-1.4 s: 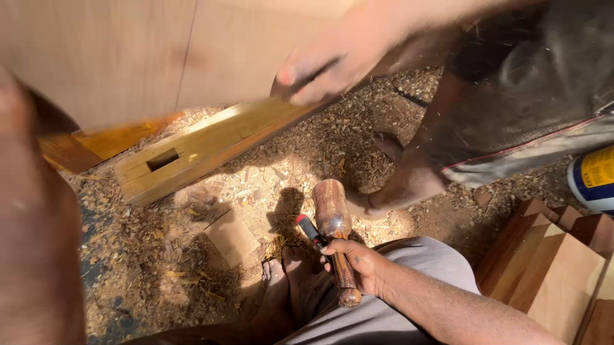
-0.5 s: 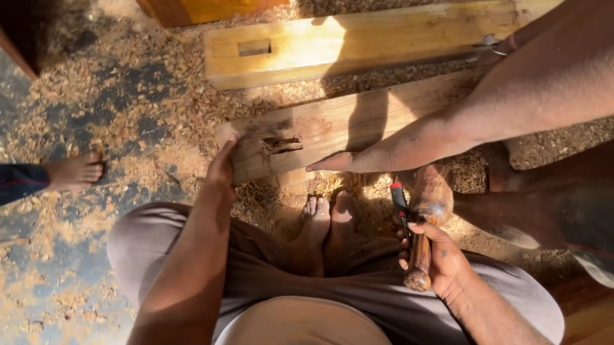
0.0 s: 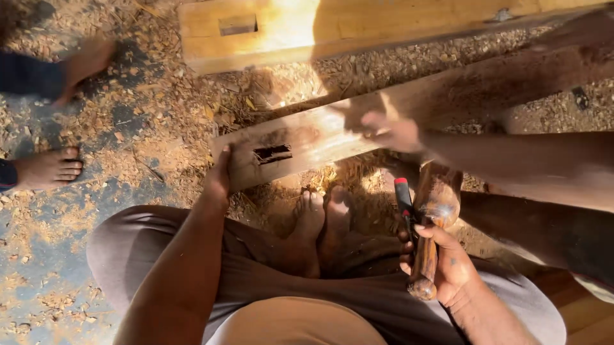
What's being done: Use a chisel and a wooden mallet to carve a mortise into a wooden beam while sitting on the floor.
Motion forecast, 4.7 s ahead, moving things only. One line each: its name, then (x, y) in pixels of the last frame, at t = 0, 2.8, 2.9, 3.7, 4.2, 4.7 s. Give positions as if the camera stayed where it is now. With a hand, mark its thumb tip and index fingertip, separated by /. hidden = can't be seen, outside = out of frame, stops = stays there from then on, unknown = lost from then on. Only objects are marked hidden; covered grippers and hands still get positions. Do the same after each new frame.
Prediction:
long reddish-brown wooden beam: (432, 101) (387, 135) (396, 135) (400, 142) (361, 149) (283, 161)
wooden mallet: (434, 218) (405, 248) (427, 250) (444, 250) (467, 237) (488, 226)
chisel with red and black handle: (406, 209) (386, 235) (401, 240) (418, 236) (435, 221) (451, 209)
left hand: (228, 150)/(234, 165) (288, 210)/(281, 158) (262, 219)/(258, 167) (373, 191)/(380, 130) (318, 202)/(325, 148) (202, 176)/(191, 130)
right hand: (422, 231)/(410, 230) (416, 258)/(388, 242) (422, 268)/(394, 249) (423, 261)/(407, 266) (436, 242)/(419, 246) (456, 241)/(424, 218)

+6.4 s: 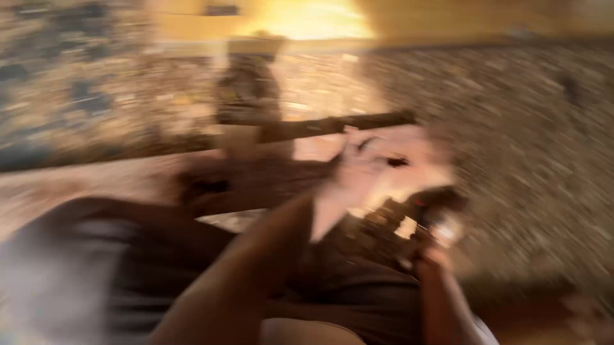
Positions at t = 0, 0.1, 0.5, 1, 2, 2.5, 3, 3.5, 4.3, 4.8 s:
long reddish-brown wooden beam: (206, 180) (260, 179) (283, 187) (250, 206) (224, 183) (179, 184) (126, 165) (121, 166) (130, 192) (161, 181)
wooden mallet: (441, 228) (452, 227) (473, 278) stops
chisel with red and black handle: hidden (428, 223) (450, 266) stops
small wooden block: (273, 154) (273, 154) (273, 154) (273, 154) (273, 154) (273, 154) (273, 154) (273, 154) (273, 154) (300, 143)
left hand: (380, 169)/(379, 147) (367, 175)/(384, 159) (347, 217)/(345, 152) (339, 214)/(358, 161) (259, 219)/(288, 143) (255, 212)/(250, 139) (146, 199)/(140, 133) (205, 190)/(205, 128) (212, 212)/(202, 171) (273, 132)/(262, 116)
right hand: (425, 236)/(422, 235) (418, 224)/(423, 225) (492, 189)/(518, 193) (501, 171)/(487, 160) (521, 149)/(511, 154) (487, 102)/(493, 110) unknown

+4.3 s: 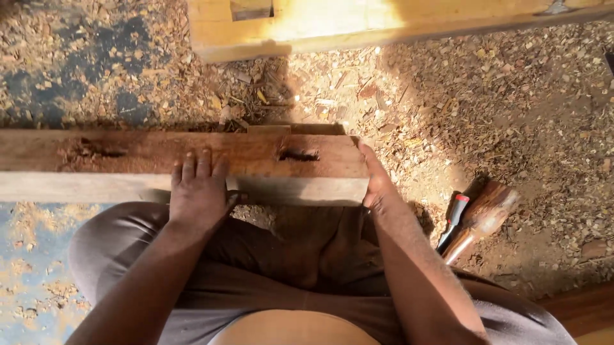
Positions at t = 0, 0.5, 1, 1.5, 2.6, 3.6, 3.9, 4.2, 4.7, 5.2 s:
long reddish-brown wooden beam: (163, 166) (203, 144) (213, 130) (170, 163) (124, 192) (112, 219) stops
wooden mallet: (483, 220) (483, 220) (483, 220) hidden (479, 230) (398, 237) (400, 233) (398, 227) (401, 220) (377, 199)
chisel with red and black handle: (453, 219) (453, 219) (453, 219) (453, 219) (449, 216) (392, 223) (388, 220) (384, 216) (385, 214) (309, 194)
small wooden block: (270, 130) (310, 130) (302, 124) (283, 141) (283, 141) (283, 141) (283, 141) (283, 141) (283, 141) hidden
left hand: (234, 189)/(223, 152) (285, 120)/(273, 107) (299, 109)/(288, 120) (286, 159)/(272, 148) (279, 193)/(262, 141) (291, 168)/(273, 128) (305, 192)/(283, 151) (335, 205)/(344, 183) (370, 249)/(372, 203) (310, 161)/(318, 168)
right hand: (361, 141)/(341, 152) (363, 149)/(352, 152) (363, 146)/(363, 135) (491, 119)/(488, 108) (432, 224)/(452, 233) (405, 235)/(398, 234) (386, 228)/(381, 231) (384, 229)/(379, 231) (391, 230)/(388, 228) (362, 246)/(366, 223)

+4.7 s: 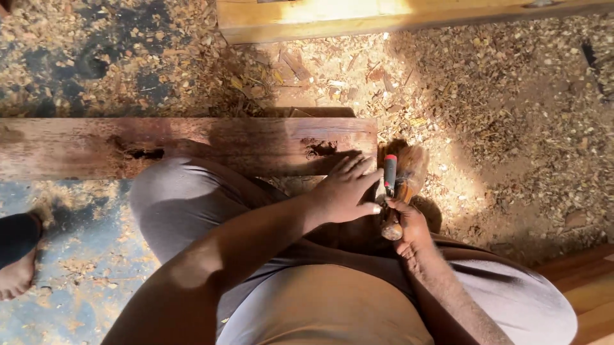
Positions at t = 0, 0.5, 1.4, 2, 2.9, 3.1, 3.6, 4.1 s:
wooden mallet: (405, 187) (387, 164) (415, 180) (415, 181) (420, 176) (477, 153) (466, 167) (501, 202)
chisel with red and black handle: (389, 184) (328, 155) (340, 118) (345, 123) (343, 115) (344, 121) (345, 121) (346, 125)
left hand: (380, 210)/(382, 168) (330, 124)/(334, 133) (361, 138)/(343, 129) (367, 141)/(345, 132) (368, 131)/(341, 126) (367, 136)/(343, 131) (366, 135)/(348, 132) (369, 143)/(347, 135)
right hand: (393, 200)/(389, 199) (369, 211)/(372, 190) (400, 196)/(402, 197) (401, 195)/(400, 196) (410, 196)/(407, 198) (424, 202)/(432, 191) (424, 190)/(440, 173) (465, 204)/(480, 185)

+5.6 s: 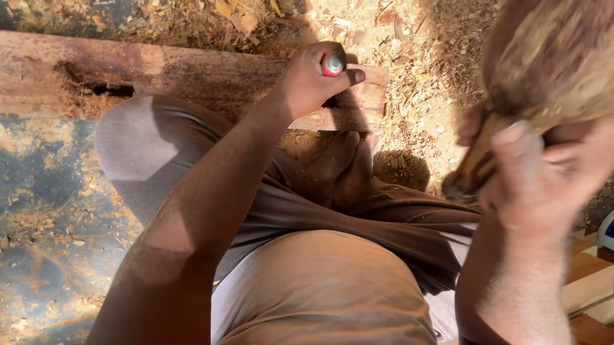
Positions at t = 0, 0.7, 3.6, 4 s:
wooden mallet: (528, 96) (400, 58) hidden (380, 77)
chisel with red and black handle: (332, 65) (320, 75) (313, 74) (320, 83)
left hand: (363, 77)/(351, 70) (349, 85)/(345, 80) (338, 89)/(325, 84) (340, 97)/(330, 81)
right hand: (471, 133)/(537, 73) (384, 132)/(455, 54) unknown

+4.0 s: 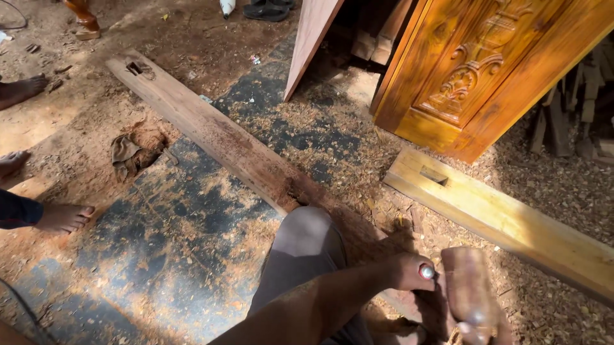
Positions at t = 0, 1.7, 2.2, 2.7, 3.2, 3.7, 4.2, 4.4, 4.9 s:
wooden mallet: (470, 297) hidden hidden hidden (476, 341) outside outside outside outside
chisel with red and black handle: (425, 272) (424, 275) (422, 275) (427, 279) (422, 291) (420, 285) (436, 273) (439, 272) (446, 321)
left hand: (435, 289)/(431, 276) (434, 289)/(426, 274) (431, 292)/(426, 274) (436, 294)/(430, 283) (429, 306)/(423, 298) (451, 317)/(451, 313) (437, 285)/(440, 279) (441, 288)/(444, 281) (437, 337)/(449, 338)

